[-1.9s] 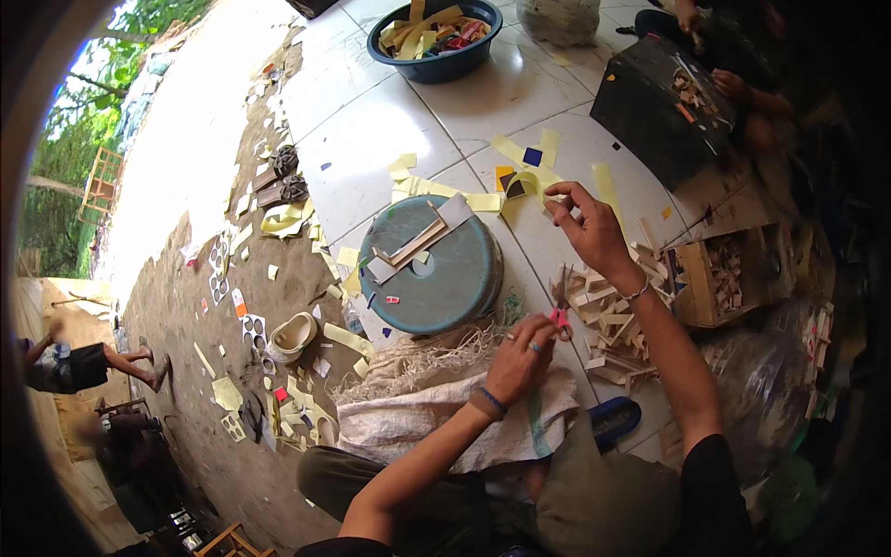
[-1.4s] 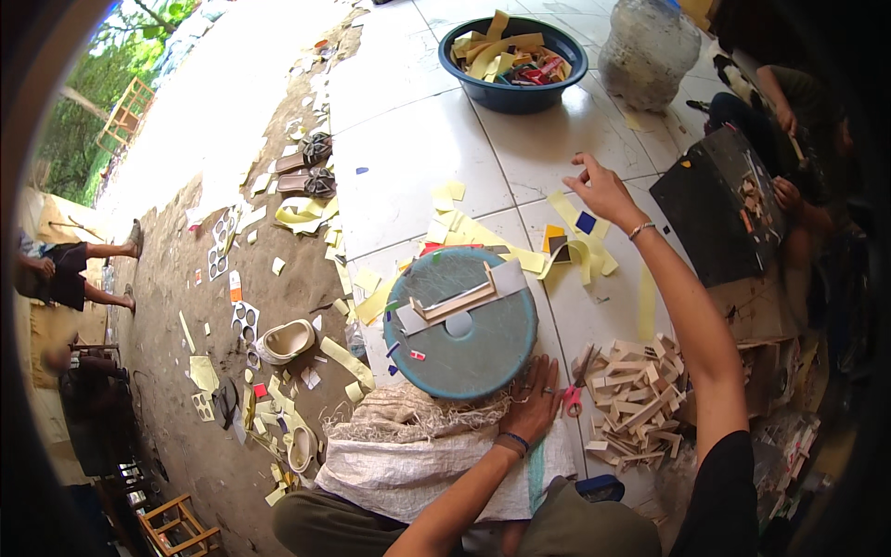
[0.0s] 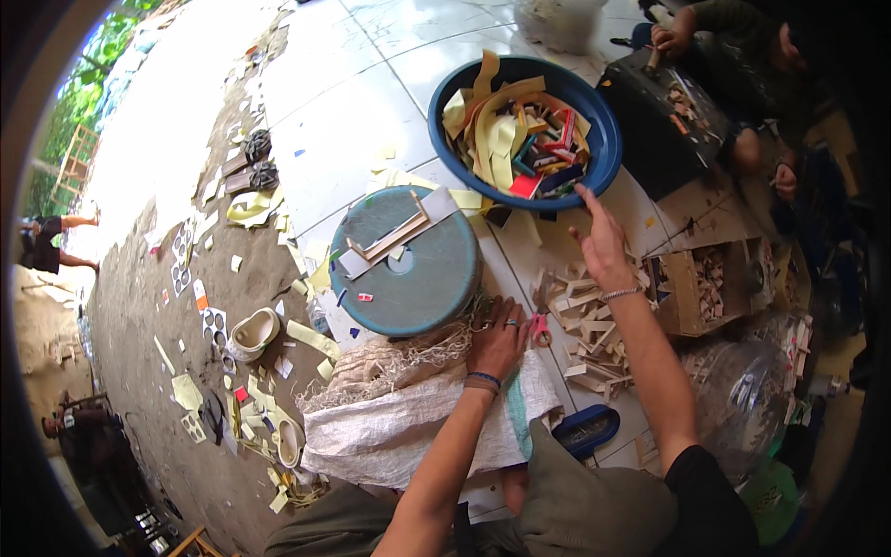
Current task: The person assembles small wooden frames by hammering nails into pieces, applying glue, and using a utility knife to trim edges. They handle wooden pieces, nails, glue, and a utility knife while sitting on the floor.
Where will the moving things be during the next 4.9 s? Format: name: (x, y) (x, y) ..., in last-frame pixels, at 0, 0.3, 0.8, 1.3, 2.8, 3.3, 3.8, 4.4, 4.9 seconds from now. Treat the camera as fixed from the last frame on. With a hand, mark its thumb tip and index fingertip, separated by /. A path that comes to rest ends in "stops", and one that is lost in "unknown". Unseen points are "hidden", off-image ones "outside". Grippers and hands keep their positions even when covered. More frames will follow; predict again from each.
blue plastic basin of scraps: (523, 134) (552, 169) stops
U-shaped wooden frame: hidden hidden hidden (616, 261) (342, 476) (257, 439) (249, 422) (323, 452) (384, 516)
white glue bottle: hidden hidden hidden hidden hidden hidden (320, 316) (553, 445) (543, 542)
left hand: (525, 325)/(518, 305) (531, 334)/(520, 303) (500, 383)/(513, 356) (443, 417)/(455, 399) (341, 485)/(311, 425) (239, 432)/(237, 405) (243, 429)/(227, 388) (331, 467)/(298, 416) (417, 510)/(385, 514)
right hand: (590, 189)/(577, 184) (606, 245)/(594, 234) (620, 258)/(617, 255) (618, 270)/(620, 256) (338, 341)/(342, 337) (367, 264)/(345, 285) (320, 301)/(315, 312) (560, 452)/(534, 415) (520, 542)/(546, 524)

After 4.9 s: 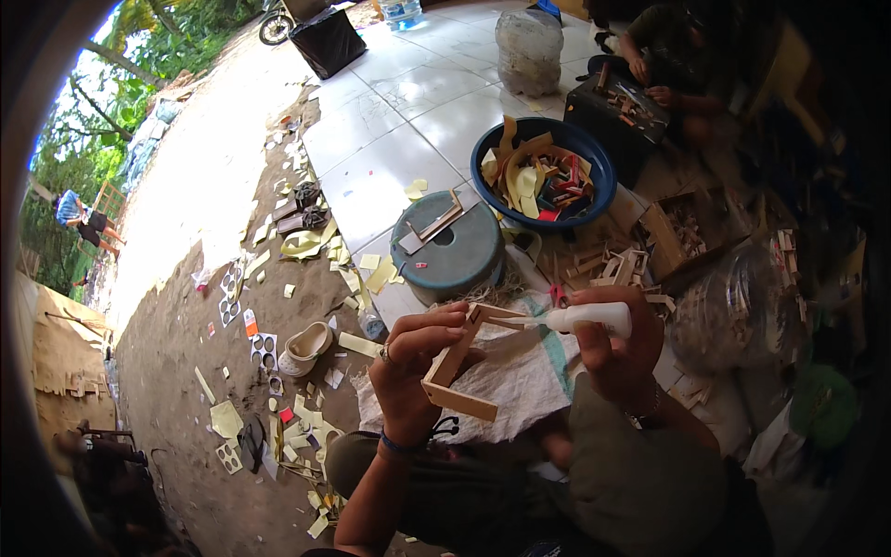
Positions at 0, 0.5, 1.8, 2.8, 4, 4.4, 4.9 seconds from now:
U-shaped wooden frame: (457, 358) (456, 352) (463, 348) (443, 313) (503, 328) stops
white glue bottle: (588, 320) (569, 309) (570, 304) (589, 300) (572, 293) (573, 292) (580, 284)
left hand: (483, 361)/(460, 333) (483, 355)/(455, 328) (491, 354)/(463, 325) (456, 330)/(425, 286) (493, 341)/(494, 309) (494, 347)/(496, 311) (486, 343)/(490, 308)
right hand: (570, 326)/(580, 295) (548, 321)/(561, 289) (548, 315)/(560, 285) (564, 311)/(583, 278) (554, 304)/(568, 275) (556, 301)/(569, 274) (562, 291)/(575, 265)

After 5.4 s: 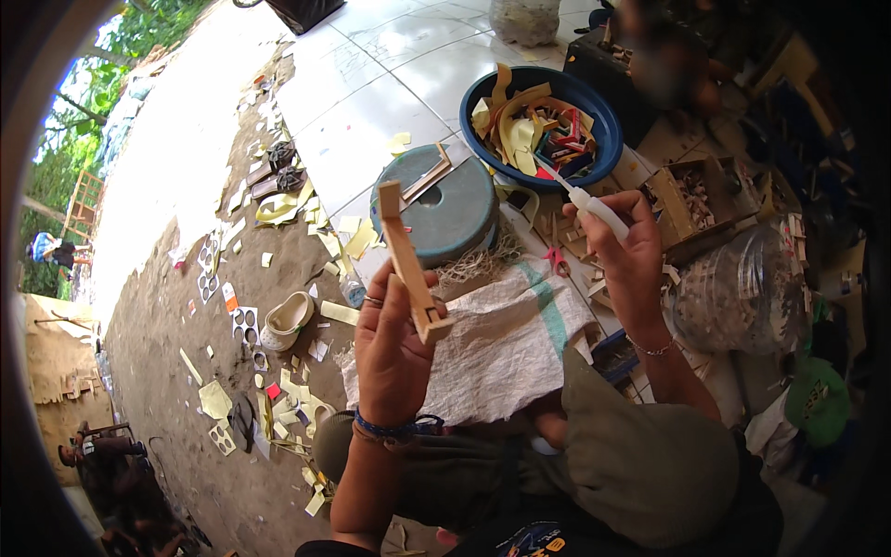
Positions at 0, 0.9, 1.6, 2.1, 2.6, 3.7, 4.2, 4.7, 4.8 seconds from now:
U-shaped wooden frame: (409, 267) (290, 401) (319, 381) (321, 366) (328, 378) (462, 289) (486, 280) (482, 277) (475, 277)
white glue bottle: (599, 213) (369, 279) (386, 274) (384, 272) hidden hidden (383, 281) stops
left hand: (381, 292)/(392, 259) (293, 411)/(277, 402) (343, 391)/(312, 391) (363, 396)/(326, 394) (340, 391)/(306, 378) (437, 300)/(442, 286) (461, 297)/(460, 298) (458, 272)/(477, 267) (452, 272)/(468, 263)
right hand: (585, 216)/(593, 205) (371, 280)/(370, 268) (383, 278)/(381, 263) (385, 281)/(379, 263) (386, 313)/(386, 279) (485, 279)/(484, 293) (522, 283)/(517, 276) (506, 339)/(493, 288) (504, 335)/(497, 281)

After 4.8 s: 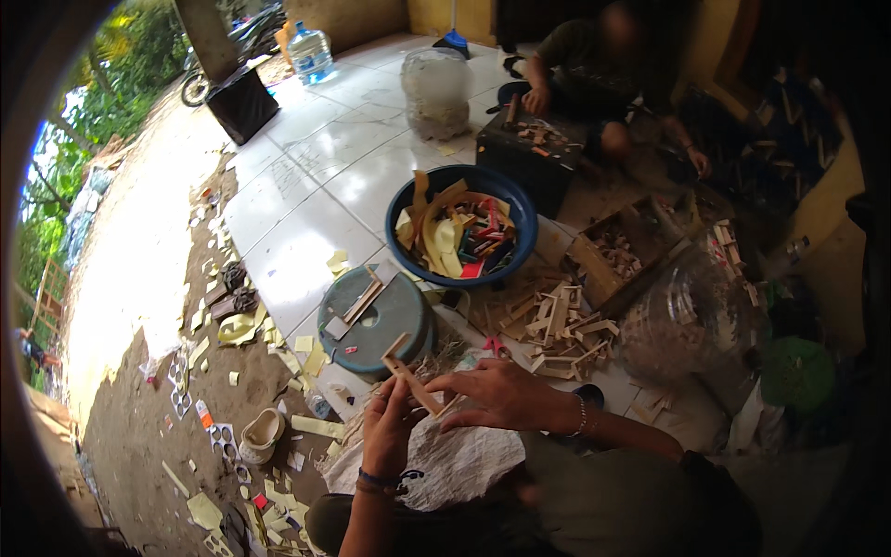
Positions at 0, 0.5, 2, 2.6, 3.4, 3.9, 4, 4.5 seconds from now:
U-shaped wooden frame: (415, 386) (409, 371) (449, 393) (457, 377) (469, 431) (437, 460) (431, 462) (410, 456)
white woven sack: (445, 454) (445, 454) (445, 454) (445, 454) (424, 460) (435, 456) stops
left hand: (395, 383)/(409, 372) (386, 375)/(383, 351) (441, 404)/(435, 374) (445, 404)/(445, 372) (459, 453)/(457, 424) (433, 485)/(421, 457) (427, 487)/(415, 461) (409, 482)/(395, 459)
right hand: (447, 430)/(431, 388) (440, 388)/(444, 365) (465, 388)/(450, 354) (474, 383)/(472, 362) (496, 397)/(495, 384) (431, 326)/(436, 334) (434, 321)/(437, 329) (453, 318)/(469, 321)

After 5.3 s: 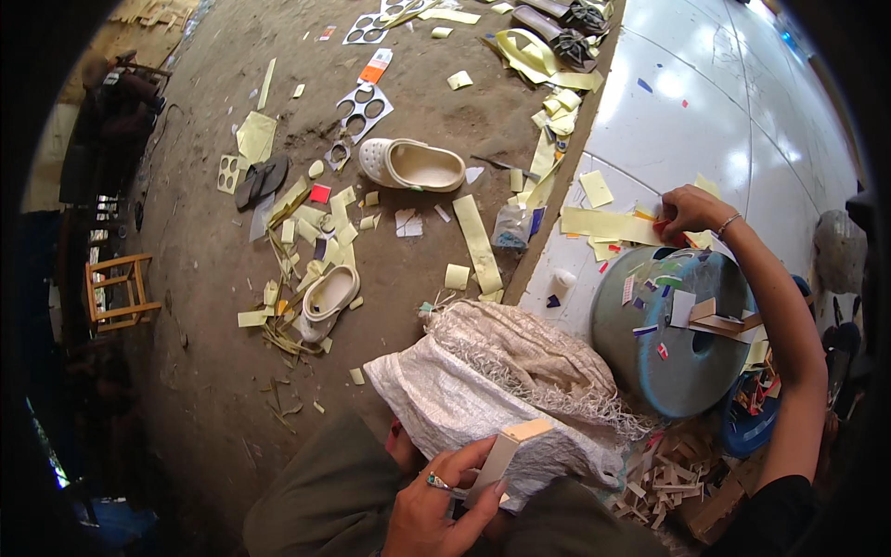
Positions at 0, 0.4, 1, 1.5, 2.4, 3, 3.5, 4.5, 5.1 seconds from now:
U-shaped wooden frame: (501, 458) (525, 491) (544, 553) outside outside outside outside outside outside
red utility knife: (668, 231) (743, 199) (689, 536) outside outside outside outside outside outside
left hand: (497, 486)/(489, 439) (510, 516)/(510, 472) outside outside outside outside outside outside outside
right hand: (667, 238)/(674, 219) (758, 178)/(760, 167) (629, 533)/(639, 509) outside outside outside outside outside outside

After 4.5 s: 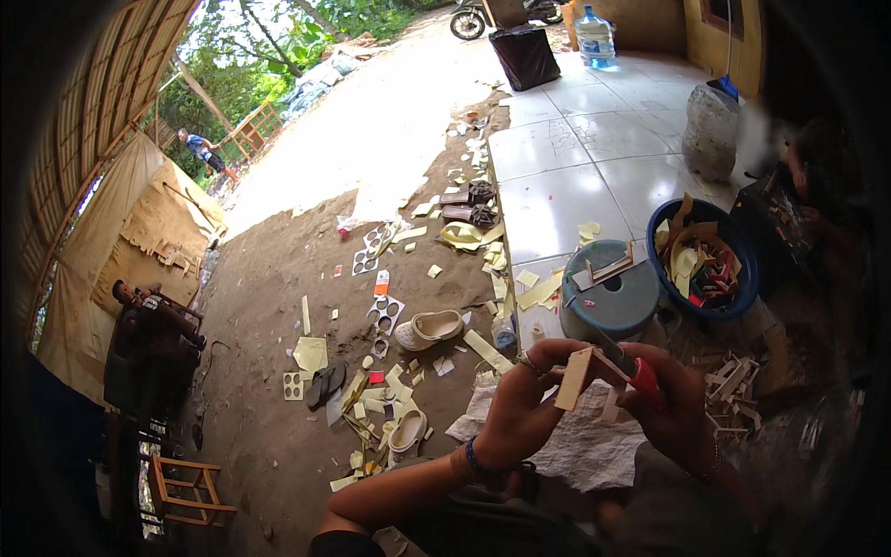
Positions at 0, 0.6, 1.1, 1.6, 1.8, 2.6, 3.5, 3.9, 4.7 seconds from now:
U-shaped wooden frame: (589, 375) (556, 378) (551, 393) (546, 398) (574, 436) (533, 417) (561, 397) (558, 383) (504, 377)
red utility knife: (632, 368) (605, 388) (600, 401) (600, 405) (657, 320) (591, 419) (625, 373) (625, 369) (606, 405)
left hand: (581, 386)/(581, 349) (566, 382)/(569, 352) (564, 396)/(572, 373) (562, 402)/(566, 378) (560, 427)/(562, 402) (549, 421)/(553, 393) (536, 392)/(535, 363) (542, 380)/(537, 346) (545, 394)/(542, 366)
right hand: (614, 404)/(628, 350) (601, 429)/(611, 350) (600, 440)/(608, 359) (602, 435)/(614, 363) (650, 366)/(667, 307) (599, 455)/(595, 378) (608, 416)/(600, 401) (601, 415)/(593, 412) (605, 443)/(615, 387)

